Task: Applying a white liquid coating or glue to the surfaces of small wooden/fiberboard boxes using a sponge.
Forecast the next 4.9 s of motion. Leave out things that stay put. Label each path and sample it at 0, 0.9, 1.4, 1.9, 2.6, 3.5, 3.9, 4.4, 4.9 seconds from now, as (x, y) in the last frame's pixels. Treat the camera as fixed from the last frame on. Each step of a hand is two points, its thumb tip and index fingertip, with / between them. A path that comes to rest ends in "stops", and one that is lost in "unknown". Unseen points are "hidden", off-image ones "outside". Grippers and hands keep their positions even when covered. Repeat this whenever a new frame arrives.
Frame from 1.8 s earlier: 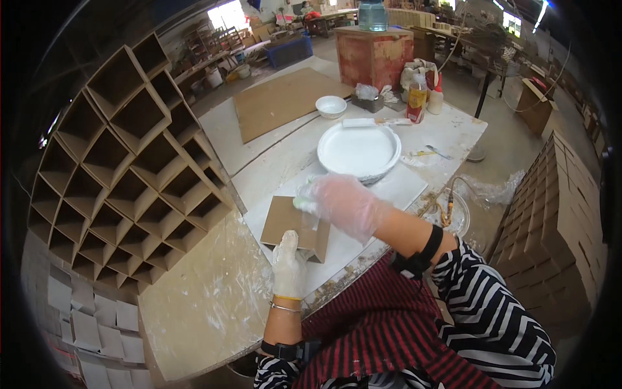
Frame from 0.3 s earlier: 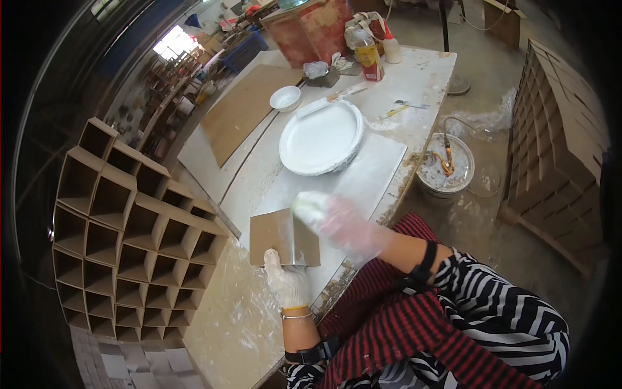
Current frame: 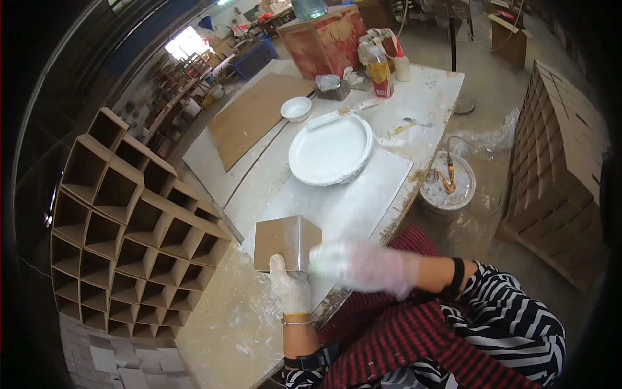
small fiberboard box: (287, 244) (289, 244) (282, 245) (283, 259) (288, 255) (291, 268) (291, 269) (289, 259) (308, 283)
green sponge: (321, 263) (343, 148) (363, 138) (279, 238) (301, 214) (284, 238) (287, 259) (290, 298) (263, 284)
left hand: (274, 257)/(276, 244) (281, 251)/(285, 237) (270, 252)/(270, 236) (250, 261)/(265, 236) (267, 259)/(269, 243) (269, 261)/(276, 241) (279, 270)/(285, 250) (277, 271)/(285, 257) (305, 269)/(305, 253)
right hand: (334, 274)/(315, 266) (353, 155)/(355, 147) (358, 120)/(342, 132) (298, 253)/(274, 247) (296, 216)/(282, 196) (305, 240)/(277, 239) (302, 259)/(274, 261) (300, 301)/(278, 291) (283, 294)/(275, 289)

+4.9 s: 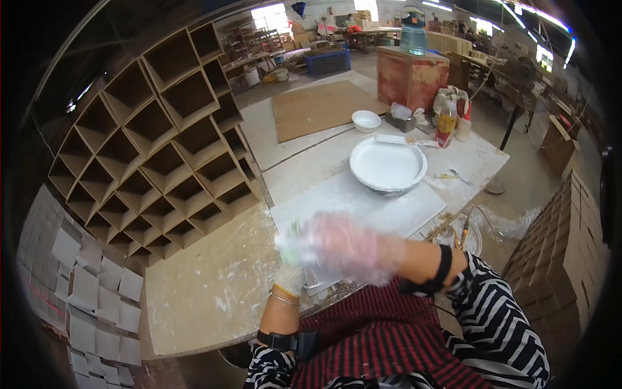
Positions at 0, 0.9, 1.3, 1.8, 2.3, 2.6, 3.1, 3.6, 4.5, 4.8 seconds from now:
small fiberboard box: (319, 266) (322, 255) (304, 240) (301, 239) (298, 244) (320, 259) (318, 236) (304, 245) (313, 241) (304, 235)
green sponge: (294, 243) (300, 224) (314, 262) (325, 262) (348, 248) (324, 233) (304, 262) (336, 182) (337, 183) (351, 213)
left hand: (324, 252)/(327, 239) (309, 246)/(314, 235) (287, 231)/(304, 221) (288, 232)/(301, 223) (296, 238)/(302, 226) (306, 239)/(321, 229) (306, 236)/(321, 228) (281, 226)/(297, 214) (292, 237)/(307, 221) (285, 239)/(298, 223)
right hand: (310, 258)/(300, 253) (311, 224)/(302, 205) (321, 275)/(305, 263) (340, 279)/(316, 274) (355, 269)/(339, 260) (338, 247)/(317, 244) (316, 270)/(290, 263) (343, 197)/(324, 179) (340, 198)/(329, 171) (354, 198)/(348, 176)

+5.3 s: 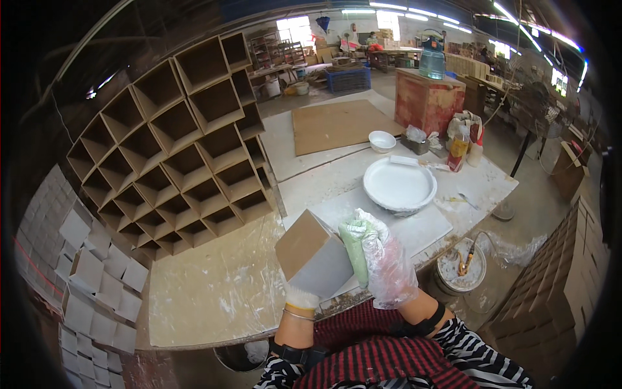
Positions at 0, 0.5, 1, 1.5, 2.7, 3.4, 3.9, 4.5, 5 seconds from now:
small fiberboard box: (314, 255) (312, 247) (312, 239) (314, 243) hidden (323, 264) (322, 253) (340, 264) (342, 266)
green sponge: (356, 249) (342, 233) (321, 274) (347, 247) (359, 233) (335, 217) (335, 274) (318, 220) (318, 206)
left hand: (330, 249)/(322, 232) (307, 246)/(314, 231) (289, 241)/(308, 227) (312, 244)/(316, 227) unknown
right hand: (367, 236)/(360, 219) (353, 242)/(344, 221) (335, 279)/(316, 272) (354, 267)/(337, 251) (367, 248)/(353, 237) (340, 226)/(329, 212) (345, 279)/(324, 272) (328, 237)/(308, 221) (327, 228)/(308, 210)

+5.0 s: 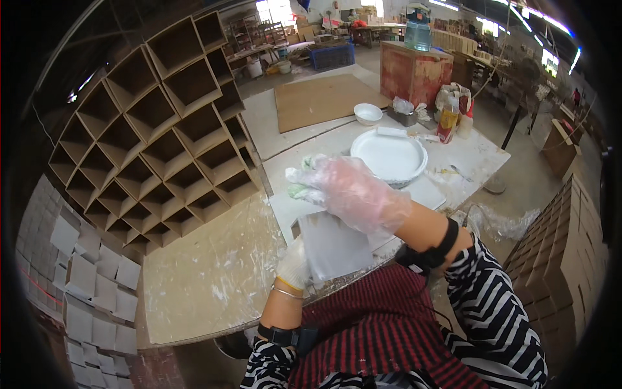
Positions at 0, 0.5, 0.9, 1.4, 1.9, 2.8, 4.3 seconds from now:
small fiberboard box: (333, 243) (330, 247) (320, 246) (319, 248) (322, 251) (335, 256) (327, 244)
green sponge: (303, 181) (309, 214) (326, 224) (335, 212) (348, 183) (316, 181) (341, 193)
left hand: (303, 229)/(320, 218) (314, 230)/(322, 213) (315, 233)/(323, 217) (311, 245)/(317, 230) (314, 247)/(319, 233) (317, 252)/(321, 240) (286, 220)/(312, 213)
right hand: (315, 204)/(294, 186) (315, 227)/(299, 206) (333, 231)/(318, 216) (344, 222)/(329, 209) (353, 203)/(340, 187) (321, 197)/(310, 184) (348, 205)/(335, 188)

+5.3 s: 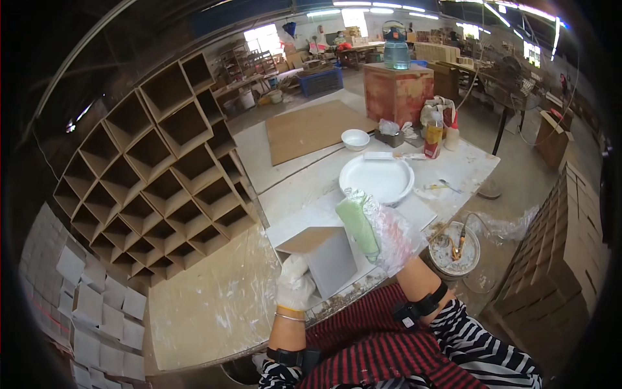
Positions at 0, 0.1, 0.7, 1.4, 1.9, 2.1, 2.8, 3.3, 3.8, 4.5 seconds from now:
small fiberboard box: (319, 259) (317, 261) (302, 253) (297, 243) (303, 241) (303, 247) (295, 258) (311, 251) (317, 262) (310, 256)
green sponge: (358, 226) (354, 224) (330, 250) (313, 265) (322, 257) (360, 196) (388, 176) (399, 174) (315, 214) (307, 280)
left hand: (308, 259)/(310, 241) (311, 262)/(312, 245) (314, 257)/(304, 240) (281, 250)/(296, 238) (289, 247)/(299, 234) (283, 245)/(294, 234) (269, 263)/(284, 251) (283, 255)/(299, 245) (291, 254)/(308, 243) (290, 257)/(309, 249)
right hand: (360, 221)/(357, 204) (355, 216)/(349, 201) (342, 267)/(321, 255) (326, 280)/(305, 272) (332, 274)/(314, 260) (359, 201)/(358, 190) (391, 182)/(392, 179) (390, 178)/(383, 171) (325, 235)/(307, 222) (318, 288)/(296, 274)

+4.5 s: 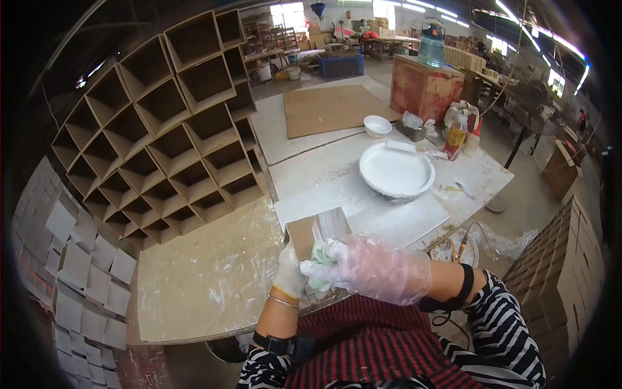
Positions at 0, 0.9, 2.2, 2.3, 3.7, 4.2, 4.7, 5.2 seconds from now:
small fiberboard box: (319, 238) (320, 236) (310, 251) (306, 252) (333, 265) (337, 270) (343, 264) (308, 236)
green sponge: (321, 265) (308, 257) (346, 247) (346, 258) (323, 188) (298, 243) (308, 196) (374, 207)
left hand: (297, 237)/(318, 231) (304, 233)/(325, 227) (281, 238)/(302, 228) (281, 238)/(303, 228) (315, 258)/(320, 247) (323, 252)/(336, 242) (330, 258)/(337, 244) (283, 241)/(296, 227)
right hand: (332, 275)/(310, 257) (320, 269)/(294, 259) (345, 249)/(334, 231) (347, 257)/(336, 242) (330, 206)/(312, 196) (308, 263)/(286, 253) (318, 217)/(297, 197) (372, 203)/(369, 182)

